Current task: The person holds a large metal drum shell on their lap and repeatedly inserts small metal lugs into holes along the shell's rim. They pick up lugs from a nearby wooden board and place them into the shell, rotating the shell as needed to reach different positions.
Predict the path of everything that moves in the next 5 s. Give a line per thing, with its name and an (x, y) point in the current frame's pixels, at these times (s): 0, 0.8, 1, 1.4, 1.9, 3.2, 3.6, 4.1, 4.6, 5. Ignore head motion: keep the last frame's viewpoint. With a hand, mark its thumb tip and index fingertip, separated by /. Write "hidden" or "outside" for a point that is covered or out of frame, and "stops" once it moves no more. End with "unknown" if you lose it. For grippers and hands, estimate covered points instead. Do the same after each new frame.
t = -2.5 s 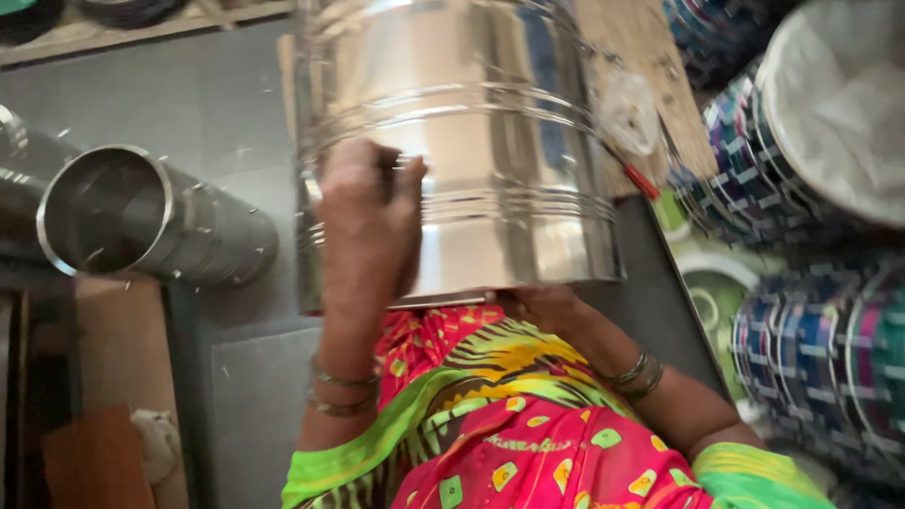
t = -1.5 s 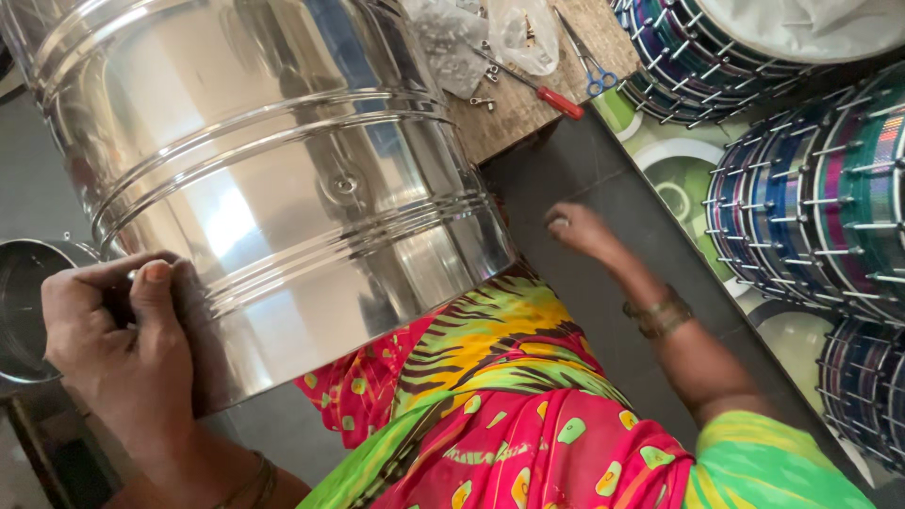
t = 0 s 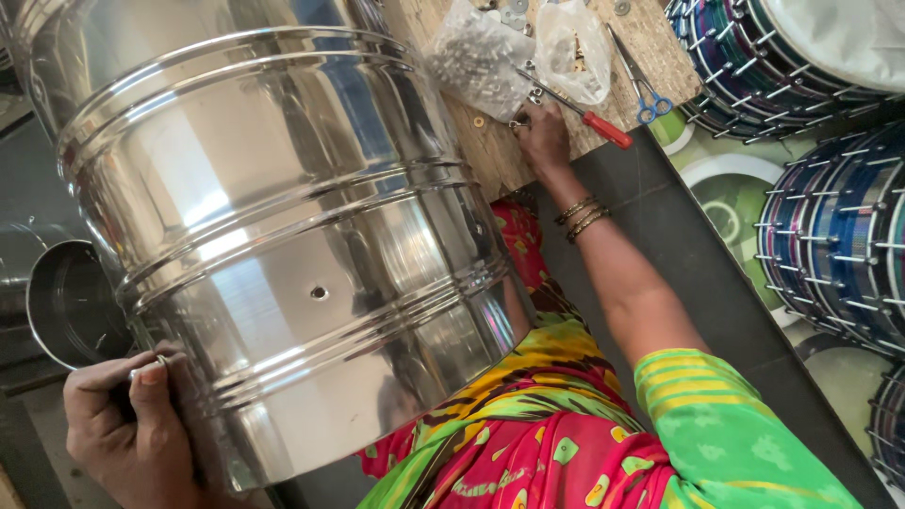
large shiny steel drum shell: (276, 212) (302, 196) (315, 188) hidden hidden (307, 204) (307, 203) (319, 206) (290, 216) (250, 251)
small chrome lug: (156, 363) (184, 391) (193, 410) hidden hidden (167, 374) (160, 368) (170, 370) stops
flat round metal washer: hidden hidden hidden hidden hidden hidden (565, 157) (571, 184) (568, 290) hidden
left hand: (151, 363)/(145, 369) (193, 378)/(187, 376) (191, 384)/(185, 383) unknown
right hand: (522, 128)/(522, 110) (510, 48)/(500, 38) (514, 3)/outside outside outside (565, 135)/(562, 117) (575, 173)/(572, 149) (576, 184)/(576, 181) (572, 297)/(566, 301) (399, 411)/(408, 419)

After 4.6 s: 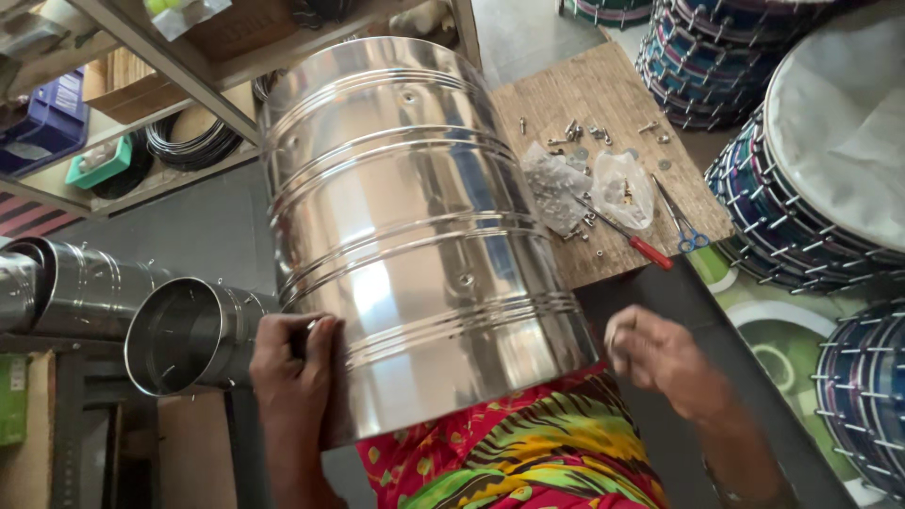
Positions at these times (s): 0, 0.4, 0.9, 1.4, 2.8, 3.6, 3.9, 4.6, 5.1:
large shiny steel drum shell: (420, 238) (403, 246) (420, 245) (419, 234) (393, 242) (389, 245) (385, 256) (399, 253) (382, 243)
small chrome lug: (315, 324) (323, 321) (328, 320) (330, 314) (330, 303) (325, 304) (328, 302) (334, 311) (318, 317)
left hand: (324, 320)/(314, 323) (336, 316)/(321, 322) (342, 315)/(326, 322) (343, 310)/(330, 317) (341, 301)/(328, 302) (339, 305)/(323, 303) (342, 301)/(325, 302) (346, 310)/(332, 310) (331, 315)/(318, 318)
right hand: (616, 340)/(611, 346) (460, 420)/(465, 432) (443, 342)/(432, 353) (433, 325)/(415, 331) (423, 286)/(405, 267) (421, 290)/(416, 264) (420, 309)/(409, 284) (418, 306)/(412, 276) (424, 306)/(419, 273)

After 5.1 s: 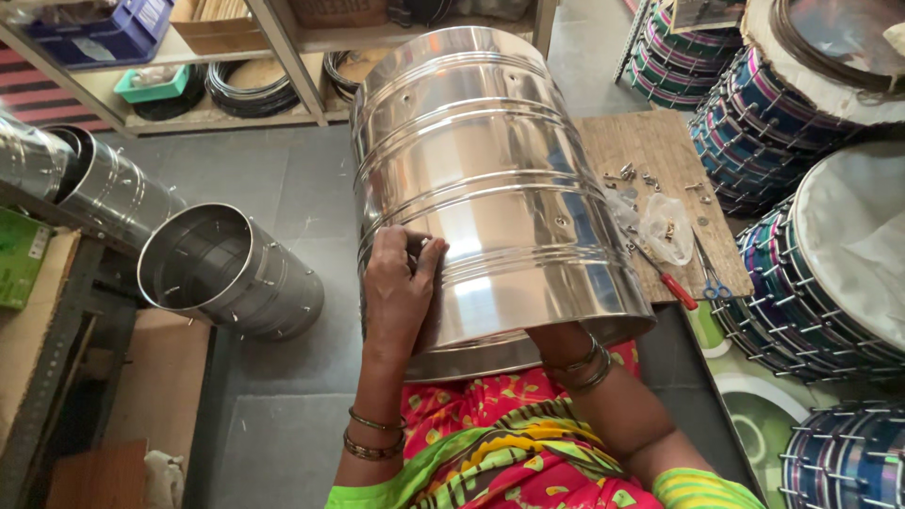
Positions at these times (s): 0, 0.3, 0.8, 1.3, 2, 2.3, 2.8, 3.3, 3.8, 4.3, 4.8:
right hand: (495, 269)/(499, 238) (503, 265)/(506, 233) (507, 268)/(479, 252) (497, 278)/(475, 256) (492, 286)/(484, 259) (484, 290)/(480, 261) (480, 290)/(474, 257) (466, 306)/(456, 272) (489, 298)/(477, 265) (472, 296)/(468, 264) (499, 291)/(493, 260)

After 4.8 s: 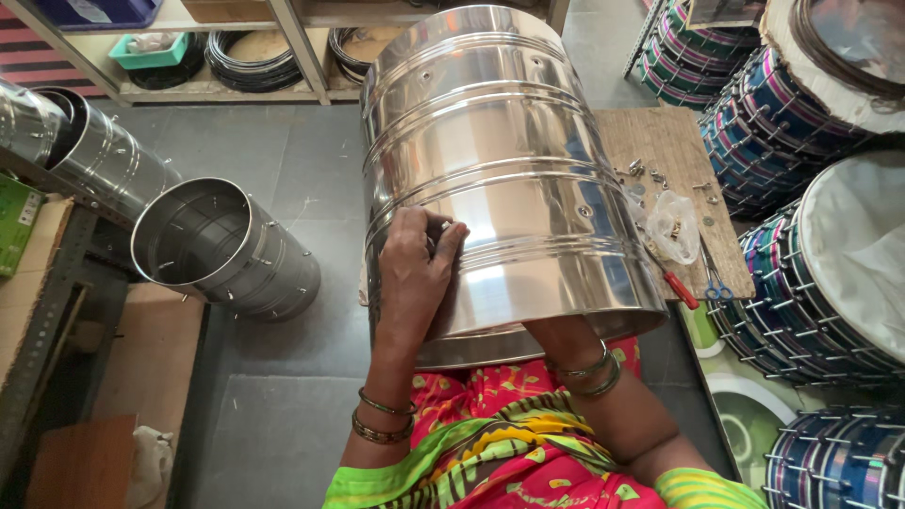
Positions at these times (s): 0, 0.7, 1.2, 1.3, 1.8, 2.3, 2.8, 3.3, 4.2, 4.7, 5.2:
right hand: (512, 276)/(508, 245) (493, 279)/(488, 254) (507, 289)/(499, 261) (507, 291)/(498, 262) (504, 291)/(496, 263) (485, 284)/(480, 255) (484, 280)/(482, 251) stops

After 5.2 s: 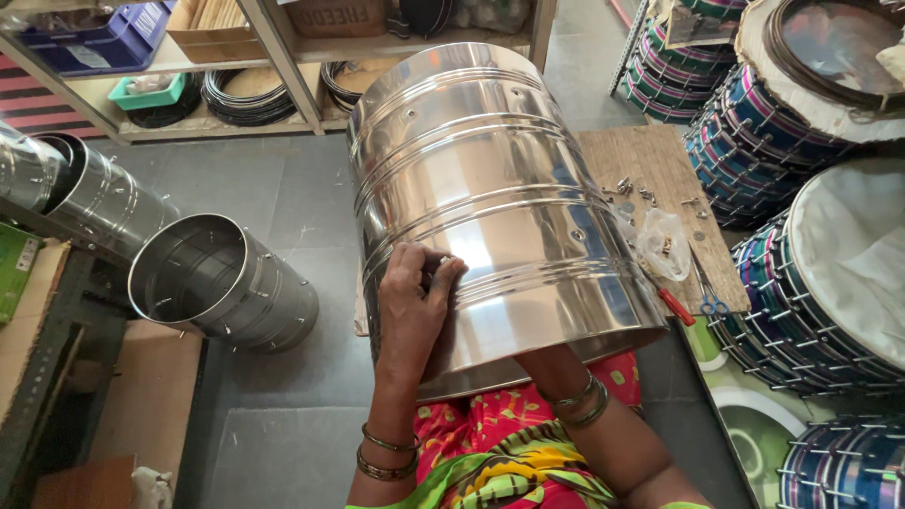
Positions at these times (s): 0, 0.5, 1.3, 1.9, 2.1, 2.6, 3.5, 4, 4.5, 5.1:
large shiny steel drum shell: (492, 218) (493, 216) (494, 217) (493, 217) (492, 215) (489, 216) (498, 201) (478, 201) (482, 211) (500, 227)
small chrome lug: (445, 260) (448, 261) (446, 261) (446, 258) (446, 255) (445, 256) (450, 240) (417, 248) (410, 263) (430, 237)
left hand: (456, 261)/(444, 263) (457, 262)/(446, 262) (455, 261)/(444, 261) (457, 255)/(443, 259) (457, 255)/(443, 259) (458, 255)/(442, 259) (462, 246)/(443, 251) (423, 248)/(416, 251) (411, 254)/(399, 264) (429, 228)/(419, 231)
right hand: (481, 302)/(484, 275) (479, 302)/(481, 275) (477, 302)/(480, 275) (469, 302)/(473, 276) (478, 298)/(483, 272) (484, 295)/(491, 270) (488, 299)/(494, 277) (584, 365)/(575, 371) (638, 304)/(636, 302) (643, 301)/(640, 295)

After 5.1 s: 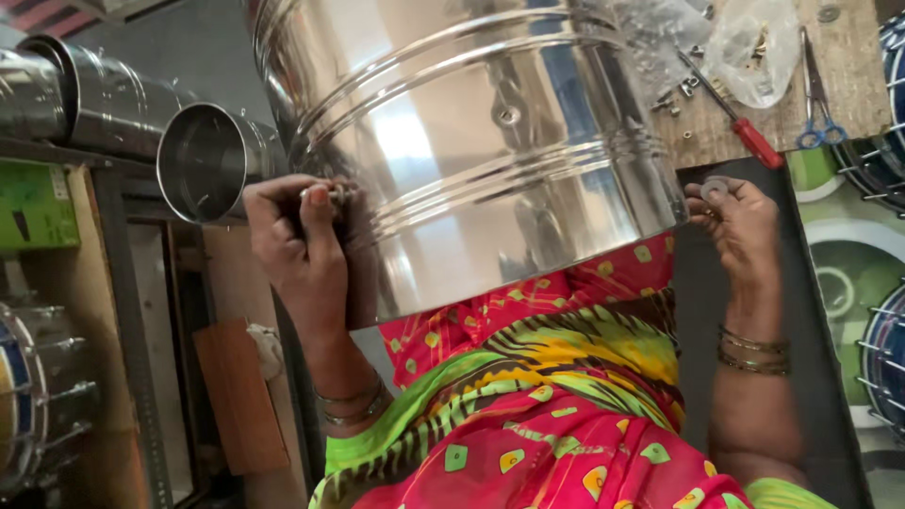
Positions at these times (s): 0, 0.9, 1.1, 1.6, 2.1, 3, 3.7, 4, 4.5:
large shiny steel drum shell: (467, 134) (482, 144) (456, 140) (430, 118) stops
small chrome lug: (325, 195) (311, 173) (295, 185) (291, 324) (653, 334) hidden hidden (642, 298) hidden
flat round metal washer: (714, 188) (709, 194) (715, 180) (684, 106) stops
left hand: (317, 185)/(310, 189) (276, 165)/(288, 175) (266, 181)/(282, 193) (289, 316)/(288, 307) (664, 350)/(662, 331) (610, 328)/(597, 312) (654, 306)/(648, 291) (655, 303)/(647, 287) (640, 305)/(631, 292)
right hand: (711, 188)/(709, 180) (712, 188)/(709, 183) (720, 176)/(719, 169) (746, 140)/(743, 133) (673, 280)/(626, 302) (760, 115)/(711, 116) (691, 264)/(669, 262) (649, 303)/(635, 292) (713, 191)/(714, 183)

